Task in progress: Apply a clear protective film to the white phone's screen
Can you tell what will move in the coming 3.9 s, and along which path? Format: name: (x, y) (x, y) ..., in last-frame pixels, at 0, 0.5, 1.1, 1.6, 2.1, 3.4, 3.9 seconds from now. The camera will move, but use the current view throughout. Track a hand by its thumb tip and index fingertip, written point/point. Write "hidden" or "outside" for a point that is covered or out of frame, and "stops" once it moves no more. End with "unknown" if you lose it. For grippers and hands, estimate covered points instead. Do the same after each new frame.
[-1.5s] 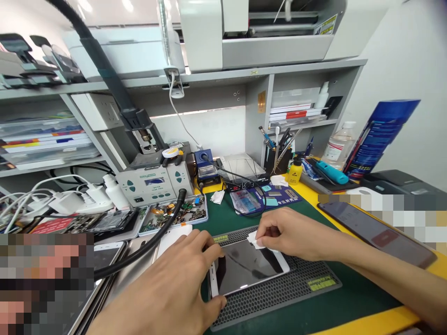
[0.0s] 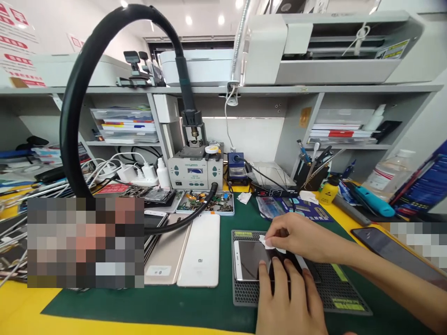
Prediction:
small white cleaning wipe: (266, 242) (239, 243) (228, 264) (228, 266) (230, 243) (294, 243) (286, 243)
left hand: (334, 321)/(304, 270) (346, 318)/(307, 272) (362, 323)/(309, 272) (360, 321)/(311, 273) (354, 325)/(309, 272) stops
right hand: (268, 239)/(269, 249) (238, 240)/(240, 248) (234, 259)/(240, 272) (235, 261)/(240, 275) (230, 239)/(239, 247) (285, 243)/(300, 250) (279, 243)/(289, 248)

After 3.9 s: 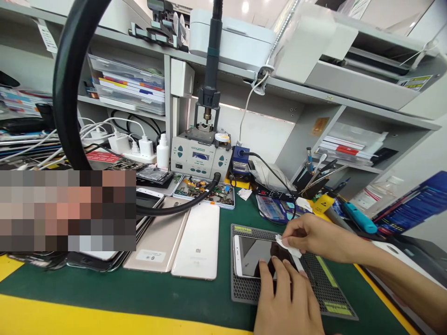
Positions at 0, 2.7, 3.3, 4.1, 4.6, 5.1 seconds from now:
small white cleaning wipe: (286, 245) hidden hidden (236, 274) (255, 276) (295, 277)
left hand: (346, 329)/(302, 276) (230, 225)/(230, 231) (257, 237)/(245, 234) (239, 240)/(244, 243) (250, 250)/(242, 242) (254, 253)/(244, 243)
right hand: (281, 244)/(288, 250) (248, 287)/(246, 286) (244, 279)/(253, 275) (252, 281)/(258, 295) (274, 286)/(282, 300) (312, 288)/(321, 305)

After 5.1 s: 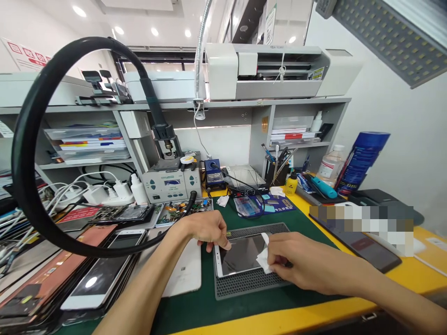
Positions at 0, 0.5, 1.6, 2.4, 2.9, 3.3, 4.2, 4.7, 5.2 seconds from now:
small white cleaning wipe: (264, 260) (272, 258) (214, 276) (262, 259) (277, 257) (277, 258) (281, 249) (272, 236) (262, 236)
left hand: (230, 252)/(220, 247) (231, 252)/(220, 246) (226, 249)/(220, 246) (232, 253)/(219, 246) (230, 252)/(220, 247) (230, 253)/(234, 254) (243, 278)/(234, 259) (242, 274)/(235, 259) (242, 274)/(236, 260)
right hand: (278, 264)/(284, 274) (285, 262)/(290, 274) (216, 279)/(220, 286) (269, 265)/(271, 275) (283, 262)/(283, 270) (284, 262)/(286, 268) (281, 249)/(283, 253) (269, 232)/(271, 237) (262, 234)/(262, 238)

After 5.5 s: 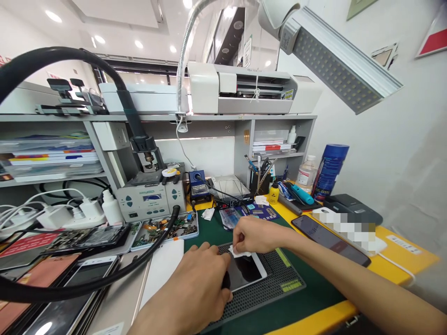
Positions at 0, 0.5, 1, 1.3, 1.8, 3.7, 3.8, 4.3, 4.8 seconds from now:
small white cleaning wipe: (237, 252) (235, 254) (217, 260) (203, 263) (193, 274) (199, 296) (198, 302) (201, 302) (207, 301)
left hand: (227, 294)/(226, 278) (284, 308)/(253, 269) (295, 312)/(253, 269) (294, 310)/(256, 270) (291, 313)/(259, 271) (189, 334)/(201, 331) (168, 285)/(191, 268) (189, 291)/(206, 302) (203, 284)/(215, 282)
right hand: (239, 252)/(238, 256) (236, 252)/(236, 257) (219, 258)/(219, 264) (204, 262)/(205, 267) (197, 271)/(198, 278) (209, 307)/(212, 308) (211, 306)/(214, 310) (213, 302)/(219, 309) (221, 302)/(232, 307)

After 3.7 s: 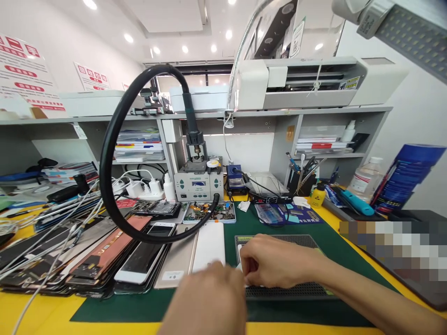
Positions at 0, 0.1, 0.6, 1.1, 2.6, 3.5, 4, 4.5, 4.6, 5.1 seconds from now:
small white cleaning wipe: (242, 271) (240, 275) (243, 276) (249, 275) (313, 271) (298, 246) (290, 244) (270, 245) (264, 246) (253, 247)
left hand: (236, 295)/(245, 297) (219, 253)/(235, 246) (232, 264)/(247, 277) (244, 263)/(253, 265) (250, 278)/(248, 253) (250, 279)/(249, 254) (249, 278)/(249, 255) (251, 276)/(250, 261) (251, 276)/(251, 259) (271, 291)/(268, 269)
right hand: (250, 282)/(253, 283) (252, 282)/(255, 285) (254, 279)/(259, 286) (261, 281)/(274, 288) (322, 279)/(327, 281) (295, 246)/(299, 249) (287, 243)/(288, 246) (271, 245)/(269, 249) (264, 245)/(264, 250) (254, 246)/(252, 250)

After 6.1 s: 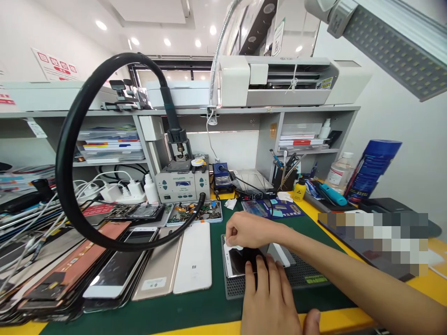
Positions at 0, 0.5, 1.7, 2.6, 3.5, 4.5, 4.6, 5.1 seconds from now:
small white cleaning wipe: (232, 246) (223, 247) (224, 278) (233, 275) (237, 274) (263, 268) (263, 269) (276, 262)
left hand: (319, 309)/(280, 262) (320, 310)/(282, 261) (321, 309)/(279, 265) (214, 267)/(224, 260) (215, 263)/(236, 252) (234, 279)/(233, 251) stops
right hand: (232, 243)/(233, 249) (224, 245)/(226, 250) (231, 278)/(234, 283) (237, 279)/(238, 282) (248, 277)/(247, 282) (275, 271)/(277, 277) (276, 270)/(277, 278) (280, 263)/(282, 267)

